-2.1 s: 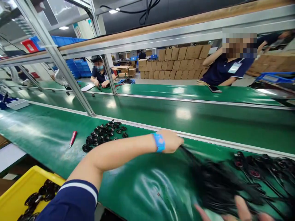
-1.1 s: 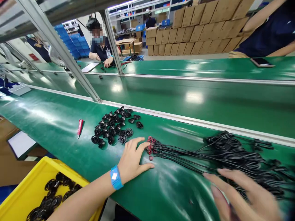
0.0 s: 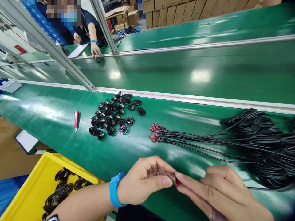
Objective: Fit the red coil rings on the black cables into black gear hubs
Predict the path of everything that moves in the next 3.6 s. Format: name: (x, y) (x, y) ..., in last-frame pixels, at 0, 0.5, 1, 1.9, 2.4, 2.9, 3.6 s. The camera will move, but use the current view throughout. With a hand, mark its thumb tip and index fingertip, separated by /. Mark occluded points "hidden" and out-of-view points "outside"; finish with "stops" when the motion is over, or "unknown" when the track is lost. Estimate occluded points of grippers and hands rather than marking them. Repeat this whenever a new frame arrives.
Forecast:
thin metal tool with dark handle: (215, 212) (230, 200) (244, 189) (202, 168) (211, 167) stops
red coil ring on black cable: (175, 180) (173, 179) (213, 180) (163, 173) (167, 171) (168, 169) (168, 168)
black gear hub: (130, 121) (130, 121) (138, 136) (159, 174) (160, 171) (164, 173) (167, 168)
left hand: (175, 183)/(176, 175) (174, 184)/(174, 177) (135, 128)/(136, 119) (166, 190)/(173, 157) (173, 187)/(176, 159) (169, 186)/(176, 161) (164, 178)/(170, 163)

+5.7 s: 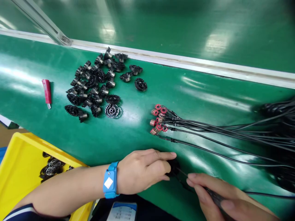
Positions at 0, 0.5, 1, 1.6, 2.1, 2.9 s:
thin metal tool with dark handle: hidden (217, 209) (218, 214) (219, 220) (224, 220) (249, 183)
red coil ring on black cable: (153, 131) (153, 131) (151, 136) (171, 181) (179, 182) outside
black gear hub: (173, 169) (170, 180) (168, 181) stops
left hand: (171, 180)/(169, 173) (176, 194)/(174, 170) (153, 143)/(155, 140) (173, 199)/(168, 176) (174, 194)/(168, 170) (114, 125)/(116, 111)

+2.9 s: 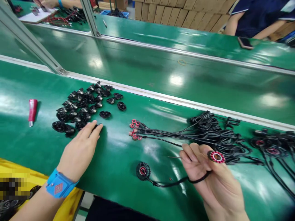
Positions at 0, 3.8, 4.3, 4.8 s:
red coil ring on black cable: (216, 157) (147, 162) stops
left hand: (101, 136)/(104, 126) (145, 170)/(147, 166) (145, 170)/(146, 163) (146, 170)/(144, 162)

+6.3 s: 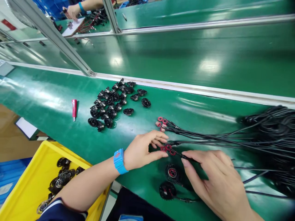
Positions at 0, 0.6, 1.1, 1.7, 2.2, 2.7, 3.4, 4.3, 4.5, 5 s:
thin metal tool with dark handle: (231, 160) (212, 172) (213, 178) (214, 188) (214, 189) (211, 192) (226, 161) (216, 192) (272, 182) hidden
red coil ring on black cable: (170, 150) (170, 150) (174, 163) (175, 168) (174, 170) (175, 173) (173, 172) (181, 169) (253, 174) hidden
left hand: (171, 159)/(168, 139) (164, 154)/(174, 143) (175, 169)/(173, 157) (168, 173)/(174, 176) (179, 182)/(175, 161) (172, 181)/(174, 179) (174, 165)/(172, 165) (177, 174)/(176, 157) (165, 154)/(181, 156) (150, 129)/(148, 115)
right hand: (184, 159)/(184, 155) (192, 165)/(191, 160) (180, 168)/(182, 156) (183, 173)/(178, 166) (183, 175)/(180, 164) (181, 177)/(178, 166) (179, 177)/(178, 172) (192, 172)/(188, 168) (254, 173)/(244, 175) unknown

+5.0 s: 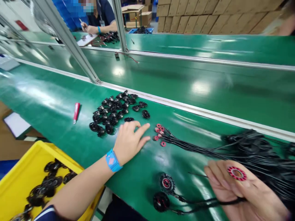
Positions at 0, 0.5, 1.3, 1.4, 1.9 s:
black gear hub: (129, 120) (140, 132) (154, 157) stops
left hand: (148, 138)/(148, 125) (139, 138)/(139, 136) (157, 166)/(167, 150) (158, 166)/(168, 150) (162, 169)/(167, 148)

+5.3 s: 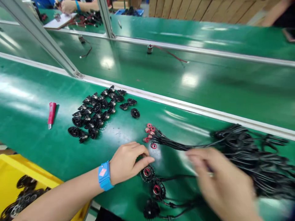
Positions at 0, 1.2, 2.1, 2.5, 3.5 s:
thin metal tool with dark handle: hidden (249, 166) (212, 168) (207, 163) hidden
left hand: (155, 162)/(149, 158) (167, 152)/(171, 150) (156, 195)/(151, 170) (155, 189)/(150, 170) (95, 141)/(91, 128)

